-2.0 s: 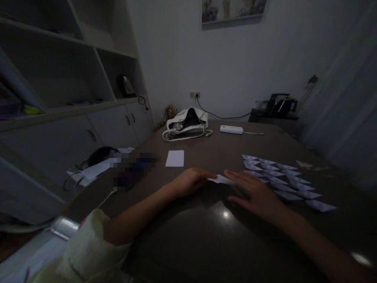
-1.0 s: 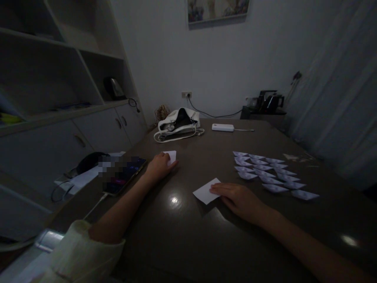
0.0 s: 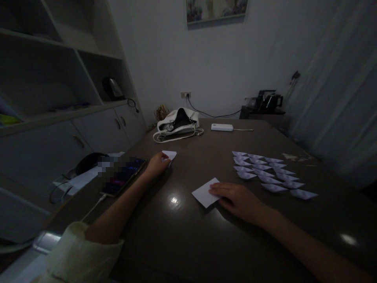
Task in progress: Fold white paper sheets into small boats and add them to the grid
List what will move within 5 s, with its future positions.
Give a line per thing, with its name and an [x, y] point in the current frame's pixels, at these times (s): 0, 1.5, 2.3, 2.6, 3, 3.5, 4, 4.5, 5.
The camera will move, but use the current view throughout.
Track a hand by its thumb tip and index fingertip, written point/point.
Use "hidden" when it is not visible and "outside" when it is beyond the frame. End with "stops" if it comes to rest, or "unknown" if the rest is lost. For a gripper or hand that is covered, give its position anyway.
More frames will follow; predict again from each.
left hand: [170, 159]/[168, 159] [199, 187]/[200, 187] [199, 203]/[203, 200] [199, 201]/[204, 199] [198, 198]/[205, 200] stops
right hand: [220, 199]/[208, 193] [222, 188]/[220, 188] [227, 202]/[215, 202] [223, 201]/[215, 200] [221, 200]/[214, 198] [221, 202]/[214, 198] [221, 203]/[213, 199] [220, 202]/[209, 192] [220, 202]/[207, 193]

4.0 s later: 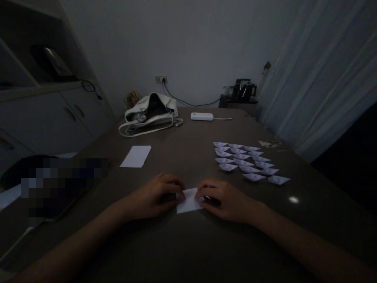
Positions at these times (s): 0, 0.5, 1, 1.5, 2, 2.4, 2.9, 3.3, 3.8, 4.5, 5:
left hand: [176, 202]/[185, 202] [176, 202]/[186, 203] [177, 202]/[186, 202] [182, 200]/[187, 200] [181, 196]/[186, 196] [182, 196]/[187, 196] [187, 200]/[198, 191] [183, 195]/[189, 193] [178, 191]/[174, 195] [178, 191]/[176, 194] [174, 192]/[178, 193]
right hand: [203, 204]/[195, 201] [203, 204]/[189, 193] [202, 204]/[187, 194] [202, 204]/[188, 194] [206, 195]/[195, 193] [212, 192]/[201, 191] [197, 203]/[200, 192] [198, 202]/[201, 193] [199, 201]/[202, 193] stops

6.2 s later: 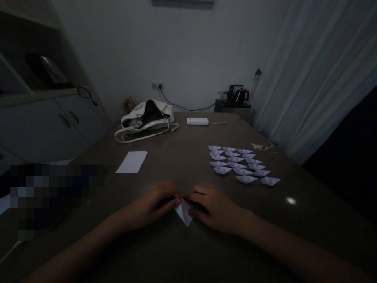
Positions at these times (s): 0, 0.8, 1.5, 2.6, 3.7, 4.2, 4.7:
white paper sheet: [185, 211] [184, 207] [183, 213] [185, 203] [186, 205] [187, 202] [189, 193]
left hand: [180, 201]/[179, 206] [178, 191]/[178, 200] [187, 199]/[187, 199] [187, 196]/[183, 203] [186, 195]/[181, 207] stops
right hand: [190, 211]/[184, 201] [187, 201]/[188, 202] [182, 210]/[189, 209] [186, 200]/[192, 202] [189, 195]/[193, 200] [191, 191]/[194, 196] [194, 184]/[198, 190]

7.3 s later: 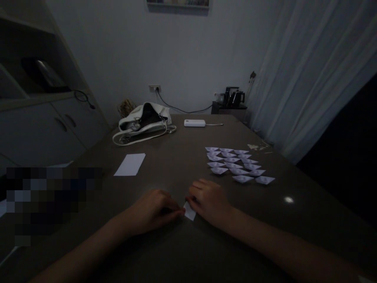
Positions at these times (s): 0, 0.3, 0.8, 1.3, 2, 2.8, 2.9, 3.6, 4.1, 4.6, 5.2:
white paper sheet: [190, 211] [189, 213] [191, 209] [190, 209] [188, 199] [185, 200] [184, 201] [182, 202] [182, 202] [183, 204] [185, 207]
left hand: [182, 213]/[178, 221] [182, 214]/[176, 222] [183, 211]/[188, 207] [181, 217]/[173, 222] [179, 202]/[183, 200] [175, 204]/[190, 192] [176, 204]/[189, 192] [176, 193]/[177, 191] [175, 195]/[176, 192] [173, 200]/[181, 201] [178, 205]/[185, 206]
right hand: [189, 198]/[192, 200] [188, 201]/[191, 203] [193, 193]/[197, 196] [194, 193]/[198, 196] [193, 182]/[195, 193] [194, 193]/[190, 193] [196, 195]/[189, 195] [189, 210]/[186, 202] [189, 210]/[183, 195] [189, 211]/[185, 195] [195, 207]/[184, 197]

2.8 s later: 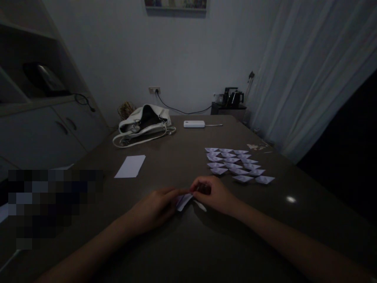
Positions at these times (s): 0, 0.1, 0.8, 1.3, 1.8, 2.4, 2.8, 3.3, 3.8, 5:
left hand: [175, 205]/[190, 193] [176, 205]/[189, 193] [176, 194]/[177, 192] [175, 197]/[177, 193] [173, 201]/[181, 202] [178, 206]/[185, 207] [178, 207]/[186, 208] [178, 207]/[186, 208] [178, 202]/[186, 205] [175, 204]/[180, 203]
right hand: [194, 194]/[190, 194] [197, 196]/[189, 196] [190, 211]/[186, 203] [189, 211]/[183, 196] [189, 211]/[185, 196] [195, 207]/[184, 198] [196, 208]/[185, 200] stops

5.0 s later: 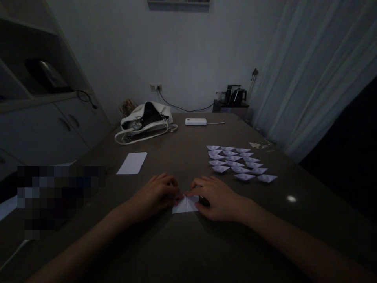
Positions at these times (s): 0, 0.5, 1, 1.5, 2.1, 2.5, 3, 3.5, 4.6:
white paper sheet: [186, 204] [187, 204] [192, 202] [193, 205] [192, 207] stops
left hand: [176, 201]/[182, 199] [174, 207]/[176, 209] [179, 215]/[186, 215] [184, 219]/[193, 211] [182, 215]/[193, 209] [182, 215]/[193, 210] [182, 216]/[193, 211] [182, 215]/[193, 211] [186, 216]/[197, 207]
right hand: [197, 206]/[186, 198] [198, 205]/[186, 197] [196, 194]/[200, 191] [196, 192]/[195, 190] [198, 199]/[196, 202] [197, 202]/[195, 207] [199, 204]/[194, 209] [200, 205]/[195, 210] [203, 200]/[195, 197]

